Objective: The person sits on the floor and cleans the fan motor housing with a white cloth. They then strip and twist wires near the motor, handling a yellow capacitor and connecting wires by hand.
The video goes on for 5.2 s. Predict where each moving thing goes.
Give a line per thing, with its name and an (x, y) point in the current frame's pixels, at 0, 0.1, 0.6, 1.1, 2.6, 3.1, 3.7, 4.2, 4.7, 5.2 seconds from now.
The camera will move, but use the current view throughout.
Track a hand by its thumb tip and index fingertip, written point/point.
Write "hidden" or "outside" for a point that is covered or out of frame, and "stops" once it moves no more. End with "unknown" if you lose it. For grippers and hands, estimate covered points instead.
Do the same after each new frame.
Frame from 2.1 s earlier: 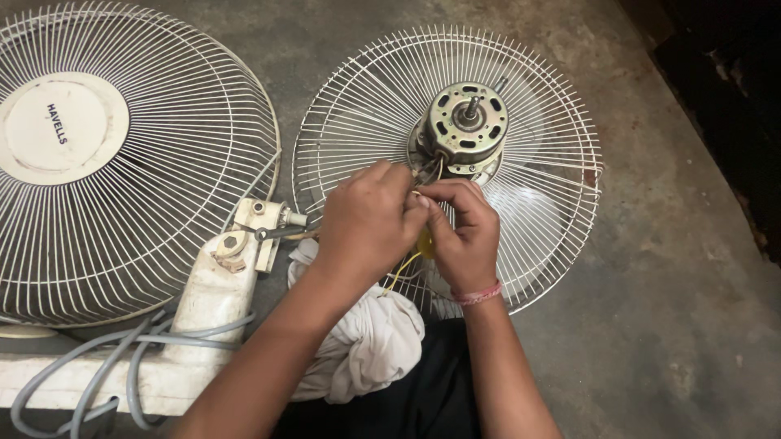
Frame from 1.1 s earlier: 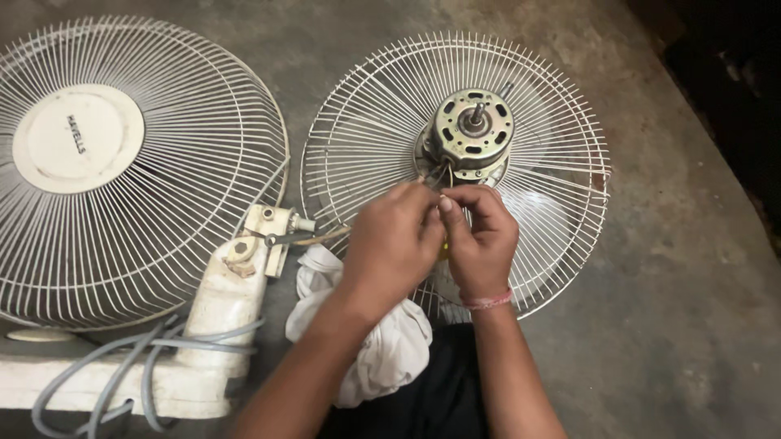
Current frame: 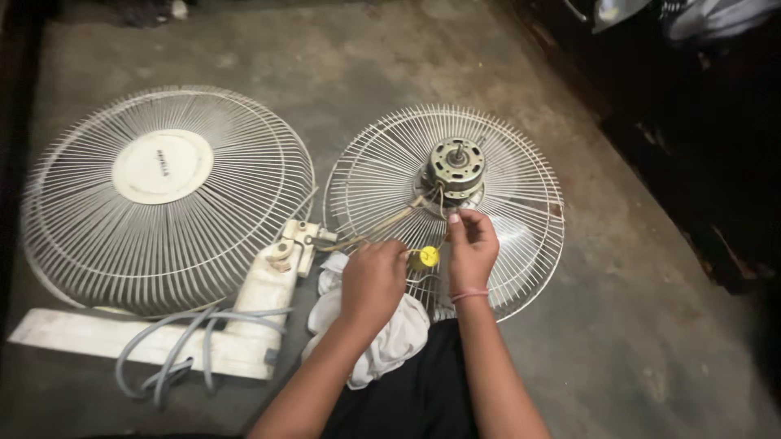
yellow capacitor: (427, 256) (417, 252) hidden hidden (401, 270) stops
motor wires: (437, 207) (425, 204) (405, 216) (414, 217) (417, 207) (419, 205) (415, 204) stops
left hand: (398, 254)/(396, 254) (399, 248)/(395, 248) (384, 229)/(376, 220) (395, 218)/(395, 222) (397, 221)/(398, 213) (403, 221)/(396, 213) (399, 217)/(389, 214) (395, 222)/(393, 215) (391, 220)/(387, 214) (383, 213)/(385, 222)
right hand: (450, 215)/(455, 210) (440, 224)/(449, 211) (403, 249)/(405, 245) (403, 242)/(407, 241) (406, 228)/(409, 224) (411, 222)/(410, 218) (406, 219)/(407, 216) (405, 221)/(408, 218) (404, 218)/(406, 215) (399, 223)/(400, 216)

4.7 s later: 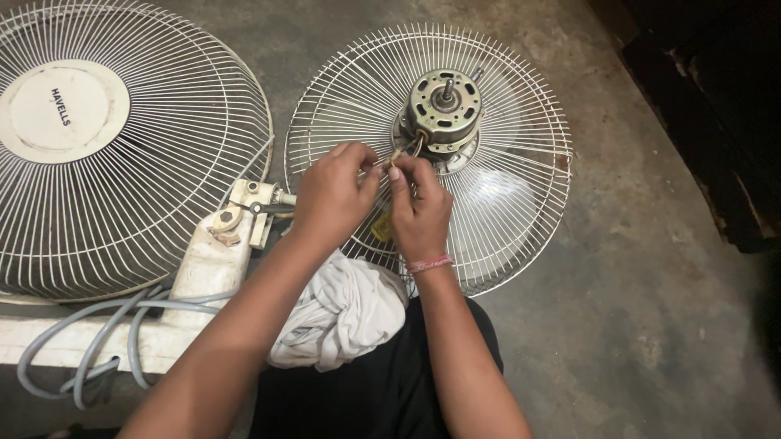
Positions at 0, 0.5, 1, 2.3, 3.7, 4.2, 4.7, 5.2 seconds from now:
left hand: (377, 170)/(373, 163) (368, 161)/(370, 172) (387, 178)/(385, 173) (391, 172)/(394, 169) (390, 181)/(402, 174) (398, 177)/(396, 164) (392, 169)/(384, 161) (390, 158)/(385, 154)
right hand: (393, 168)/(396, 164) (388, 175)/(388, 166) (393, 175)/(392, 169) (400, 180)/(399, 177) (404, 186)/(407, 182) (403, 183)/(407, 181) (402, 176)/(414, 168) (398, 174)/(406, 160)

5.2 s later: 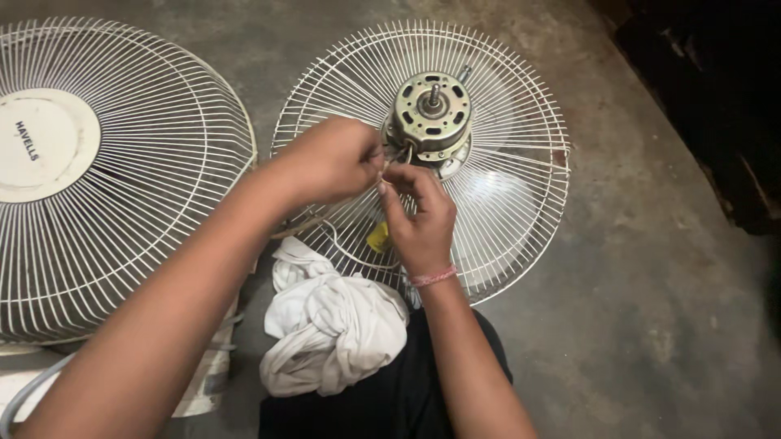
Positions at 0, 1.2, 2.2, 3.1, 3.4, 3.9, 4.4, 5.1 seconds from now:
left hand: (377, 168)/(371, 163) (379, 185)/(380, 172) (379, 177)/(376, 177) (387, 187)/(376, 172) (376, 185)/(375, 180) (365, 173)/(365, 166) (370, 192)/(365, 178) (372, 197)/(373, 193)
right hand: (385, 185)/(393, 170) (390, 187)/(391, 176) (390, 179)/(393, 174) (391, 183)/(391, 175) (393, 191)/(393, 180) stops

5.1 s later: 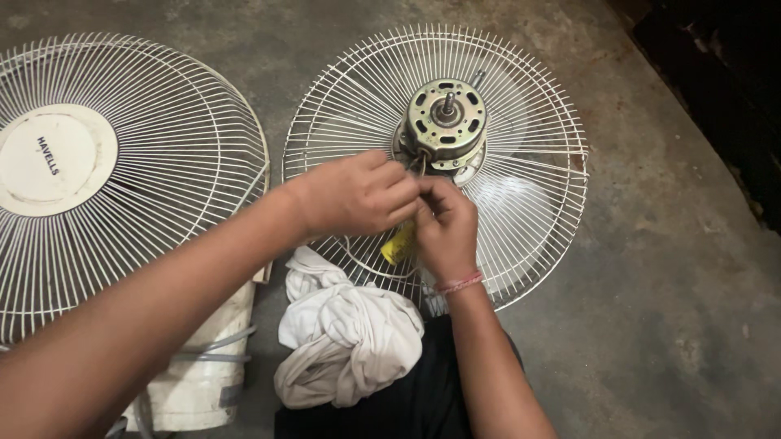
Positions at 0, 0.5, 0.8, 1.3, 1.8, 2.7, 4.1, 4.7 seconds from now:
left hand: (391, 202)/(392, 198) (393, 185)/(394, 194) (403, 185)/(396, 195) (399, 195)/(387, 201) (400, 195)/(381, 198) (390, 184)/(382, 183) (402, 197)/(396, 184) (394, 184)/(380, 201)

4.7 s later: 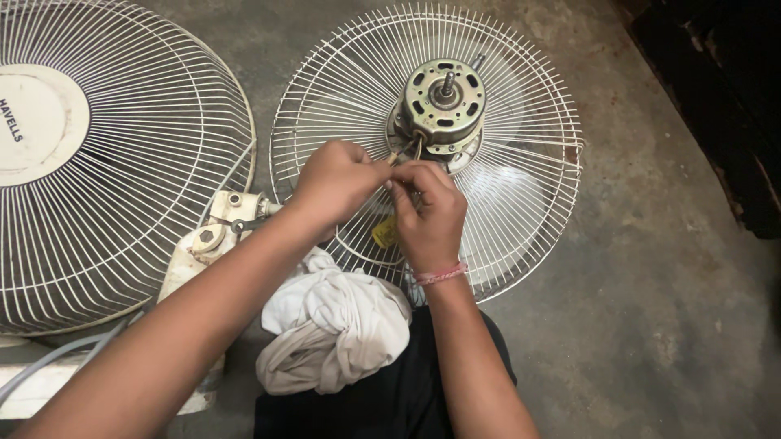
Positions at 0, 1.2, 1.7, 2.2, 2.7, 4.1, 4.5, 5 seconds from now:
yellow capacitor: (384, 232) (391, 229) (389, 233) (388, 233) (387, 232) (389, 235) (399, 241) (396, 240)
left hand: (386, 170)/(371, 186) (388, 186)/(381, 181) (384, 175)/(376, 183) (387, 185)/(375, 182) (381, 185)/(381, 170) (390, 182)/(394, 172) (384, 185)/(387, 174) (398, 173)/(380, 178)

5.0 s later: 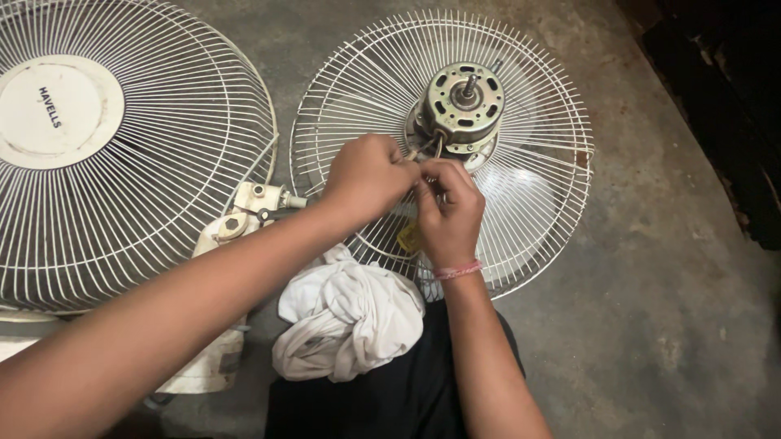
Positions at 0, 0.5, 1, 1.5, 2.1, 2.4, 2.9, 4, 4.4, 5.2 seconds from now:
white cloth: (349, 317) (349, 317) (349, 317) (349, 317) (356, 306) (382, 308) (489, 301) (538, 182) (495, 141) (507, 167)
yellow capacitor: (410, 237) (414, 236) (427, 239) (419, 269) (413, 268) (421, 273) stops
motor wires: (425, 151) (435, 148) (424, 166) (430, 172) stops
left hand: (414, 170)/(396, 174) (405, 180)/(405, 175) (427, 253)/(412, 213) (428, 247)/(413, 231) (375, 308)/(349, 288) (351, 285)/(349, 276) (485, 245)/(458, 222) (389, 203)/(389, 184) (388, 205)/(390, 177) (393, 206)/(399, 174)
right hand: (418, 179)/(418, 170) (422, 178)/(422, 164) (430, 191)/(437, 160) (452, 204)/(457, 187) (422, 223)/(416, 219) (418, 260)/(454, 217) (534, 267)/(497, 240) (539, 188)/(574, 149) (493, 139)/(511, 80) (527, 78)/(534, 58)

